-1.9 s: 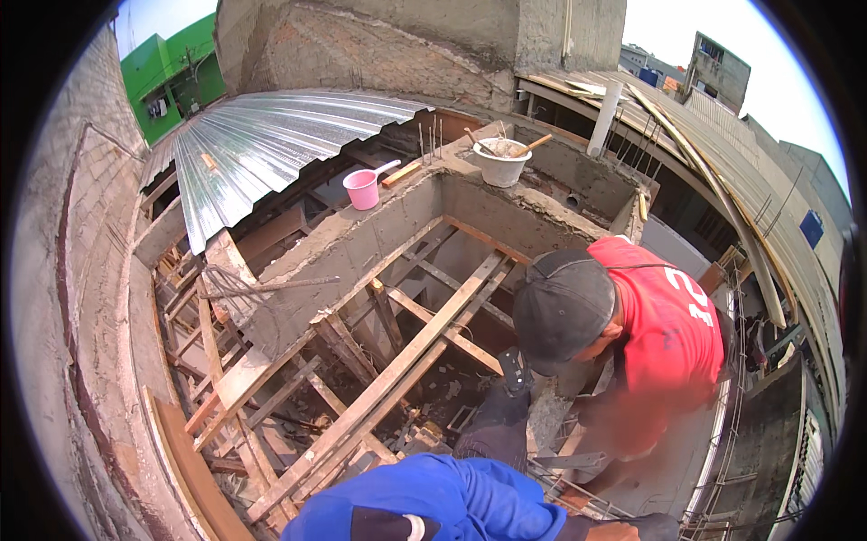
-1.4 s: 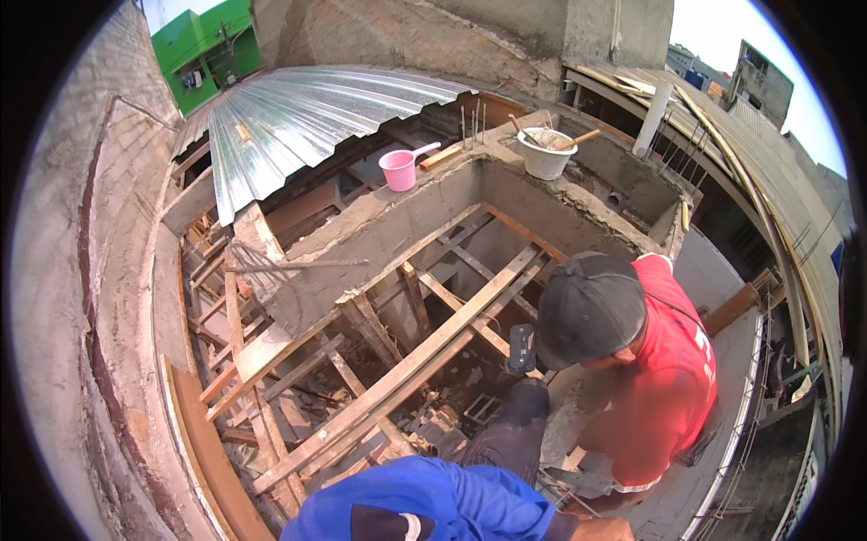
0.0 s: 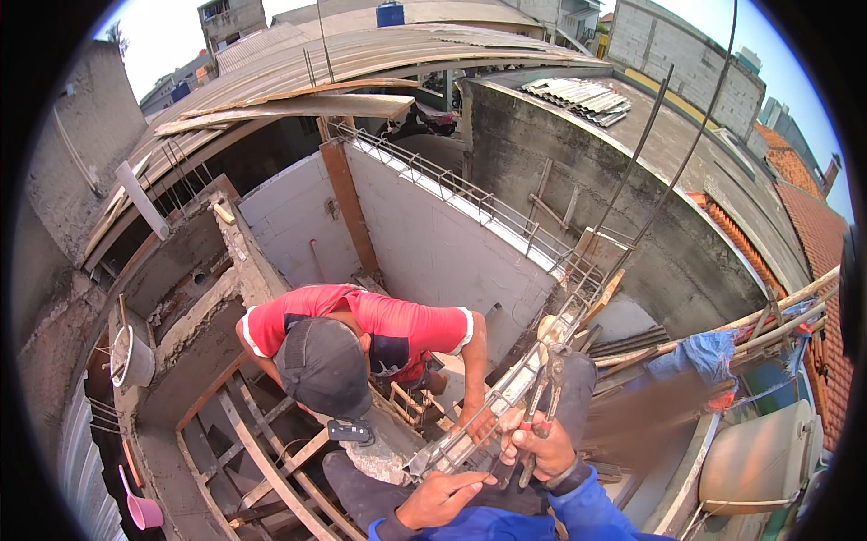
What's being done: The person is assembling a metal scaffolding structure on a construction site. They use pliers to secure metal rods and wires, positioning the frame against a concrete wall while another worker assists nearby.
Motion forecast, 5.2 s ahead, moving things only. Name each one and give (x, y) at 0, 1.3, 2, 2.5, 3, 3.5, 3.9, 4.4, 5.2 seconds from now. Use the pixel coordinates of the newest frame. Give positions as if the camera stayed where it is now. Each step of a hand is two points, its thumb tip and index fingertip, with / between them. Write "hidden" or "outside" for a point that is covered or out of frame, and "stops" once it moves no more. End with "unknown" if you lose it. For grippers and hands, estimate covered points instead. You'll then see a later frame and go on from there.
metal pliers with worn red handles: (540, 396) (557, 425) (574, 395) (510, 423) (504, 432) (489, 449) (486, 466) (515, 457) (572, 425)
thin piece of tie wire: (490, 472) (457, 486) (435, 484) (365, 468) (389, 478) (380, 490) (371, 499) (321, 466) (458, 497)
left hand: (478, 487)/(491, 480) (438, 496)/(449, 491) (412, 508)/(422, 496) (326, 469)/(319, 448) (312, 451)/(316, 424) (269, 453)/(274, 437) (247, 446)/(254, 441) (319, 476)/(314, 459) (458, 540)/outside
right hand: (516, 435)/(511, 426) (531, 437)/(528, 433) (541, 409)/(541, 410) (481, 437)/(476, 436) (472, 454)/(462, 458) (450, 480)/(439, 484) (437, 495)/(427, 496) (474, 471)/(473, 465) (554, 443)/(547, 434)

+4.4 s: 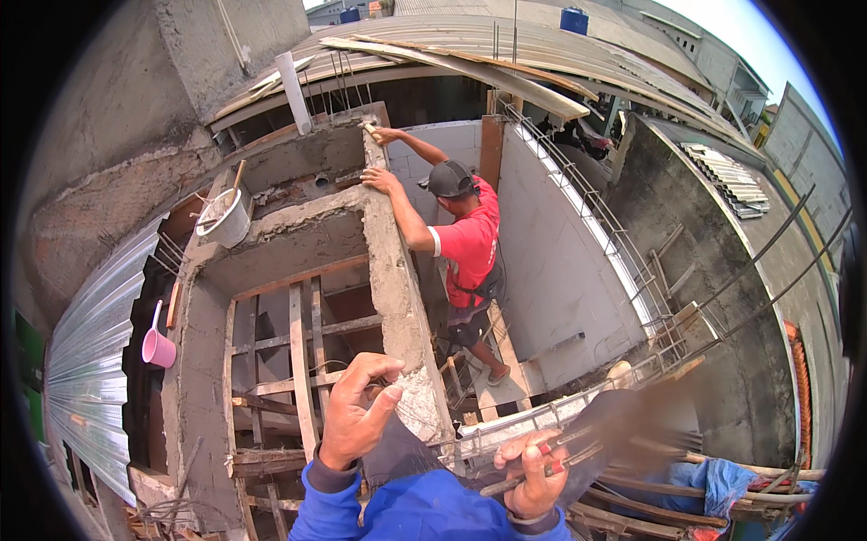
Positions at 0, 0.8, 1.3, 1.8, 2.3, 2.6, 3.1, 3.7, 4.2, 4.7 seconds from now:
metal pliers with worn red handles: (569, 452) (631, 444) (626, 476) (626, 491) (625, 483) (678, 445) (670, 516) (690, 460) (647, 361) (590, 375)
thin piece of tie wire: (401, 377) (499, 466) (547, 502) (548, 513) (551, 506) (509, 404) (501, 386) (490, 382) (473, 383) (477, 380)
left hand: (395, 385)/(397, 368) (469, 508)/(445, 517) (538, 515)/(545, 508) (537, 516)/(535, 528) (533, 509)/(540, 503) (489, 425)/(499, 414) (491, 393)/(493, 389) (477, 391)/(481, 386) (461, 394)/(466, 389) (464, 391)/(468, 388)
right hand: (530, 447)/(529, 443) (610, 452)/(606, 443) (592, 485)/(585, 486) (596, 501)/(584, 501) (590, 490)/(579, 488) (660, 462)/(676, 429) (667, 520)/(681, 504) (677, 465)/(691, 450) (639, 377)/(643, 369) (587, 387)/(575, 377)

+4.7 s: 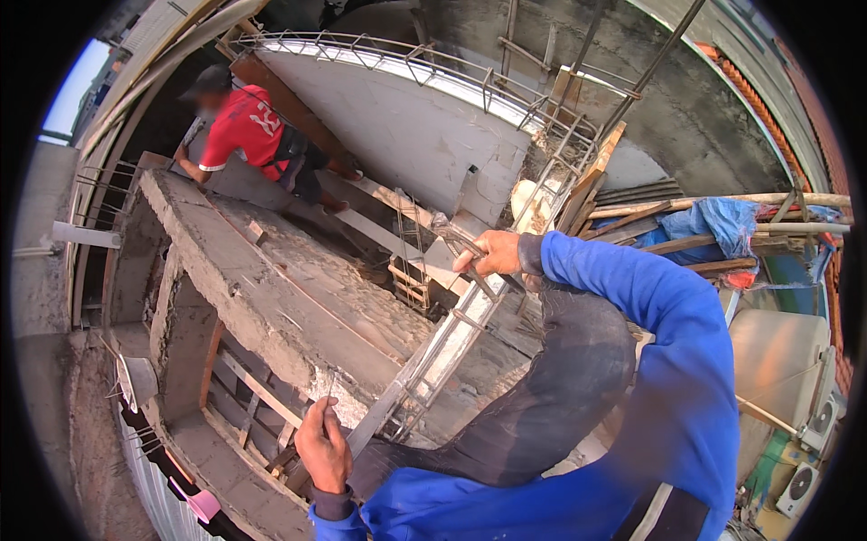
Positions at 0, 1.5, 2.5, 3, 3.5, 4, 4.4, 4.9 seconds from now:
metal pliers with worn red handles: (471, 256) (513, 291) stops
thin piece of tie wire: (332, 387) (513, 184) (554, 155) (570, 148) hidden hidden hidden (573, 134)
left hand: (327, 412)/(330, 402) (512, 195)/(520, 202) (538, 157)/(540, 157) (552, 144)/(556, 142) (556, 133)/(565, 122) (564, 127)/(568, 126) (560, 126)/(567, 122) (561, 132)/(573, 128)
right hand: (480, 269)/(458, 267) (520, 179)/(508, 181) (584, 150)/(582, 149) (591, 155)/(594, 158) (569, 141)/(571, 138) (571, 139)/(576, 136) (574, 146)/(577, 147) (569, 137)/(572, 145)

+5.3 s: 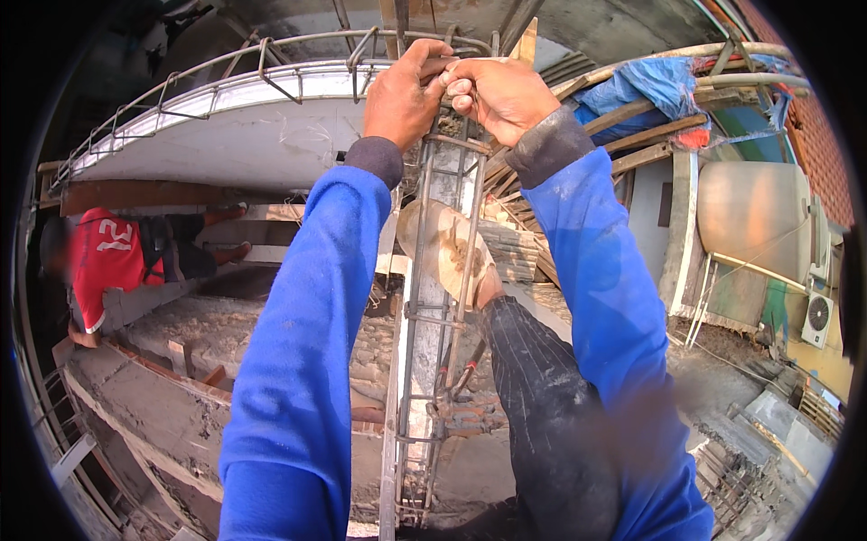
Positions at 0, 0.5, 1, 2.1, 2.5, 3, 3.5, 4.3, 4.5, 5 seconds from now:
thin piece of tie wire: (448, 70) (447, 66) (441, 63) hidden hidden hidden hidden (446, 81) (445, 81) (431, 86)
left hand: (439, 79)/(446, 56) (439, 65)/(443, 53) (432, 56)/(428, 52) (454, 48)/(456, 30) (443, 53)/(421, 55) (424, 90)/(428, 84) (448, 77)/(435, 59) (444, 78)/(442, 82) (439, 84)/(445, 85) (425, 77)/(409, 74)
right hand: (448, 68)/(440, 75) outside (450, 67)/(454, 58) (440, 82)/(448, 78) (437, 78)/(444, 68) (433, 80)/(453, 69) (424, 77)/(462, 55) (448, 81)/(455, 77) (445, 82)/(451, 77) (439, 80)/(444, 77)

